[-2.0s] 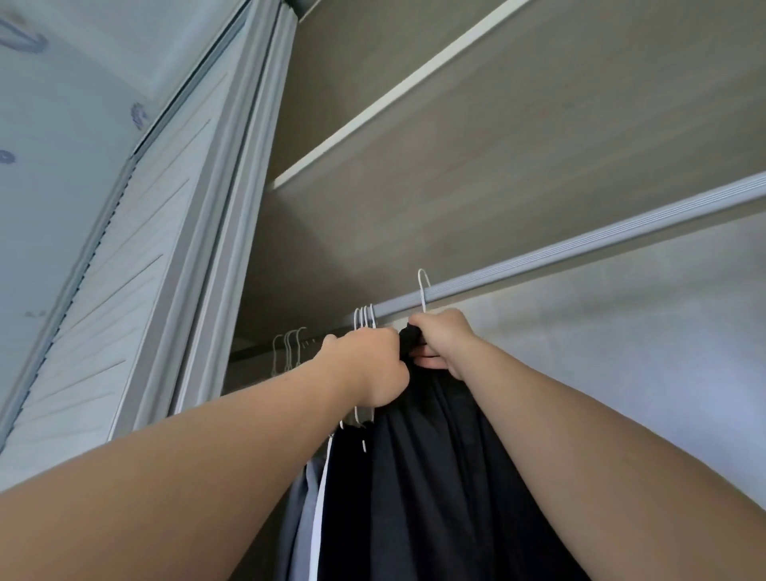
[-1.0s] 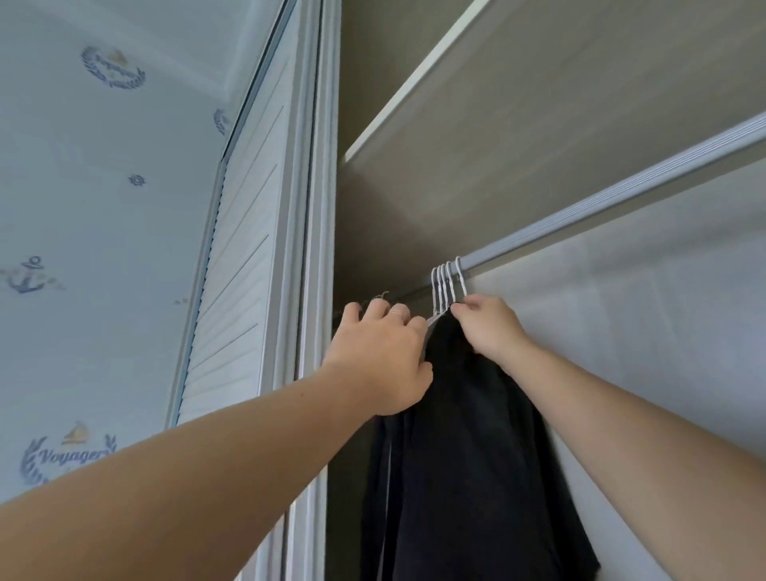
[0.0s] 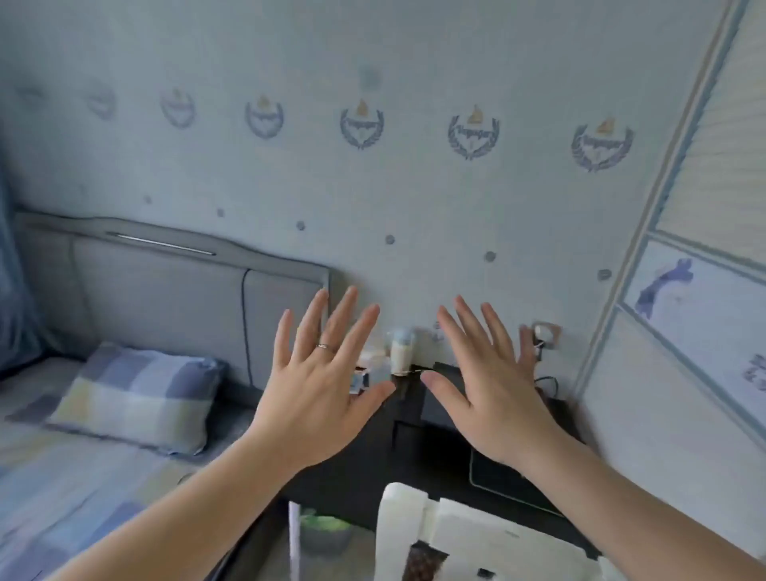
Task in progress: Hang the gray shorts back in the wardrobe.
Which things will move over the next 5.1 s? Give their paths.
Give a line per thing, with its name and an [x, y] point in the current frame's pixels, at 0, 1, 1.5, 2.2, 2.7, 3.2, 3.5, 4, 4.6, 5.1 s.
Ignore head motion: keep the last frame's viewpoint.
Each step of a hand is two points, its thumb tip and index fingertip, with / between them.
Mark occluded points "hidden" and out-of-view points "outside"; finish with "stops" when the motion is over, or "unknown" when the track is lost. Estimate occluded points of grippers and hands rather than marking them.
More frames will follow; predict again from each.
left hand: [390, 374]/[371, 304] outside outside outside outside outside outside outside outside outside
right hand: [428, 366]/[440, 304] outside outside outside outside outside outside outside outside outside

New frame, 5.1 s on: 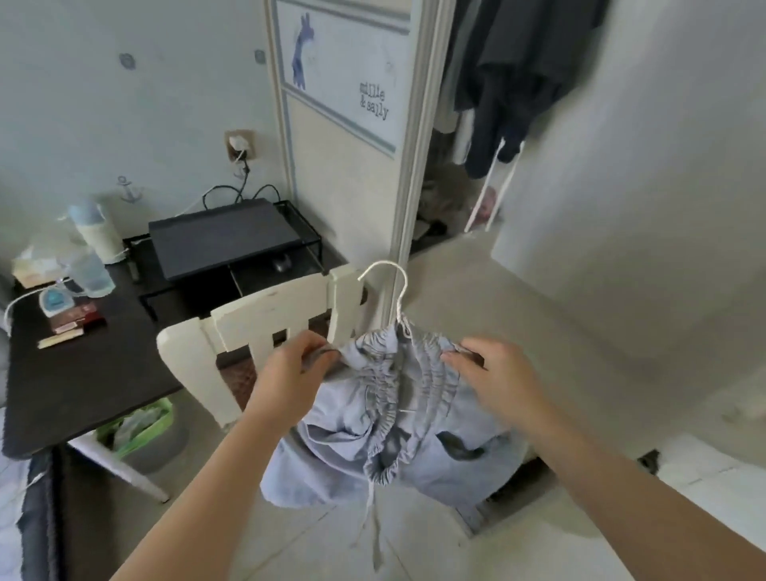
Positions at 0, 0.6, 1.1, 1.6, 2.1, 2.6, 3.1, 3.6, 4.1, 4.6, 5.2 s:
gray drawstring shorts on a hanger: [397, 425] [584, 191] outside outside outside outside outside outside outside hidden hidden
left hand: [333, 352]/[332, 356] [564, 53]/[553, 64] outside outside outside outside outside outside outside outside unknown
right hand: [445, 354]/[480, 372] [708, 55]/[762, 72] outside outside outside outside outside outside outside outside outside

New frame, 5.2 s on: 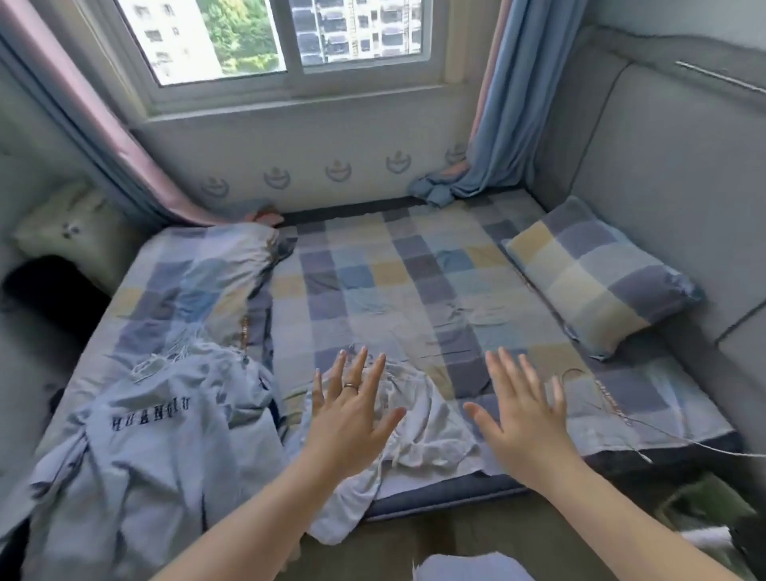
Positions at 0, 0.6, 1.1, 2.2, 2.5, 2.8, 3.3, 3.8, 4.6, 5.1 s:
light gray shorts with red logo on a hanger: [407, 431] [407, 431] [407, 431] [365, 383] [364, 370] [354, 342] [378, 315] [487, 555] hidden hidden
left hand: [402, 401]/[382, 349] [360, 346]/[339, 328] [353, 381]/[341, 372] [350, 372]/[342, 373] [352, 368]/[349, 368] [355, 352]/[349, 350] [388, 337]/[381, 329] [525, 498]/[513, 477] unknown
right hand: [479, 402]/[491, 347] [413, 343]/[418, 318] [393, 368]/[398, 355] [382, 373]/[383, 376] [383, 361]/[390, 359] [388, 345]/[390, 349] [430, 360]/[435, 363] outside unknown

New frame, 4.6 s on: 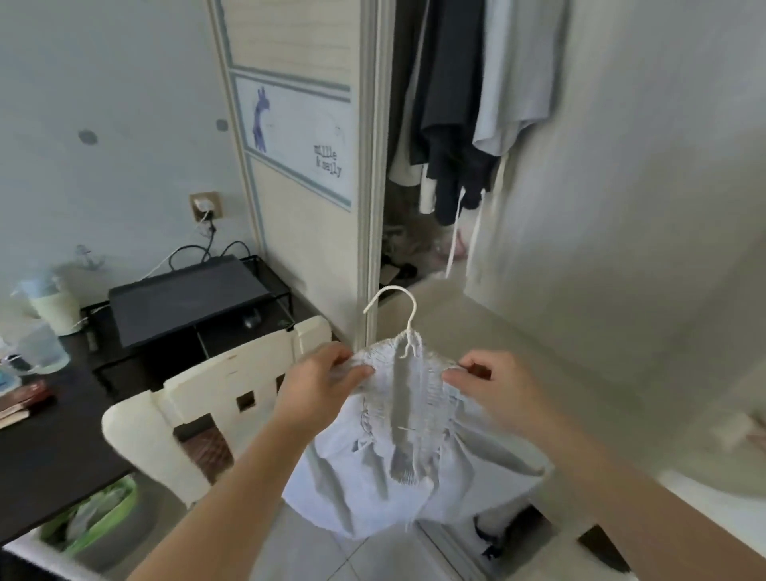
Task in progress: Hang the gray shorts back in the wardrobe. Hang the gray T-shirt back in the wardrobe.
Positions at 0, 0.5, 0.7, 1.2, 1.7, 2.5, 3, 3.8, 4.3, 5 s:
light gray shorts with red logo on a hanger: [407, 443] [561, 333] [597, 271] [591, 97] outside outside outside outside hidden hidden
left hand: [368, 364]/[353, 369] [562, 207]/[554, 200] [593, 137]/[592, 129] outside outside outside outside outside [142, 93]/[88, 9] unknown
right hand: [442, 372]/[465, 389] [626, 232]/[620, 250] [644, 145]/[628, 153] outside outside outside outside outside [221, 96]/[215, 33] unknown

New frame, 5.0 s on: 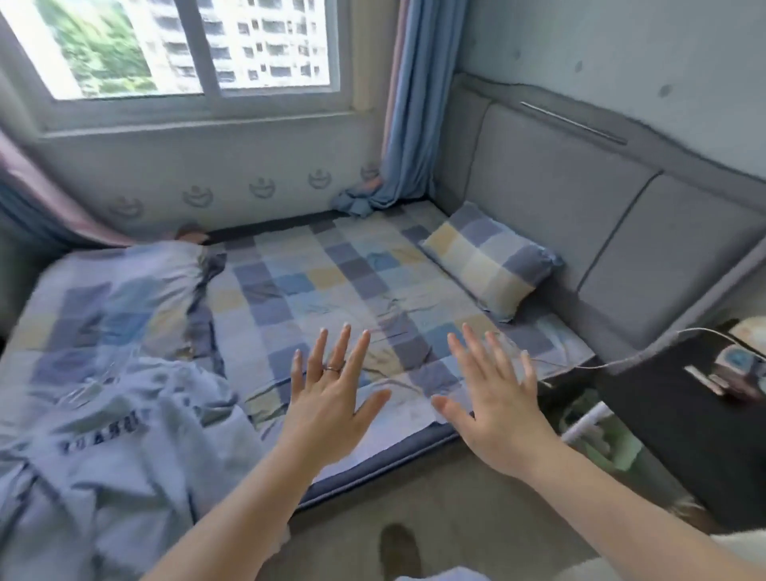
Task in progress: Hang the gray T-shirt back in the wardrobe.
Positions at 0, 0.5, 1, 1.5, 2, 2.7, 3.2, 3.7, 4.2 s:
gray HUANQIU T-shirt on a hanger: [114, 479] [114, 479] [114, 479] [114, 479] [143, 485] [108, 464] [98, 436] [187, 415] [449, 485]
left hand: [386, 386]/[363, 328] [199, 362]/[169, 341] [96, 384]/[73, 383] [51, 423]/[36, 419] [58, 425]/[46, 424] [19, 396]/[18, 404] [34, 337]/[35, 338] [161, 291]/[145, 291] [440, 333]/[431, 332]
right hand: [442, 394]/[453, 329] [237, 334]/[242, 310] [160, 338]/[170, 322] [102, 381]/[115, 363] [127, 391]/[142, 376] [118, 361]/[123, 356] [143, 321]/[147, 318] [267, 319]/[267, 321] [601, 452]/[610, 475]

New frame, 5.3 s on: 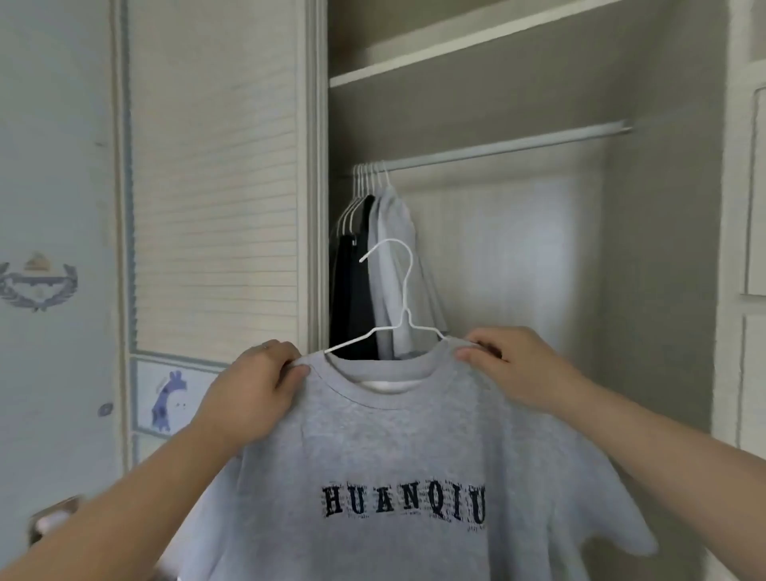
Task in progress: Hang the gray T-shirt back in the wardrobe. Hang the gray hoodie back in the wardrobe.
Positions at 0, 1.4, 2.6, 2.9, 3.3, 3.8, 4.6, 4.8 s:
gray HUANQIU T-shirt on a hanger: [401, 497] [608, 277] [635, 270] [649, 271] [627, 277] [548, 311] hidden hidden
left hand: [302, 365]/[295, 381] [582, 212]/[568, 198] [606, 193]/[601, 185] [628, 192]/[623, 182] [611, 198]/[609, 187] [587, 274]/[589, 233] unknown
right hand: [457, 350]/[484, 368] [604, 143]/[621, 156] [601, 208]/[613, 155] [614, 214]/[629, 155] [593, 202]/[614, 159] [617, 284]/[642, 236] unknown

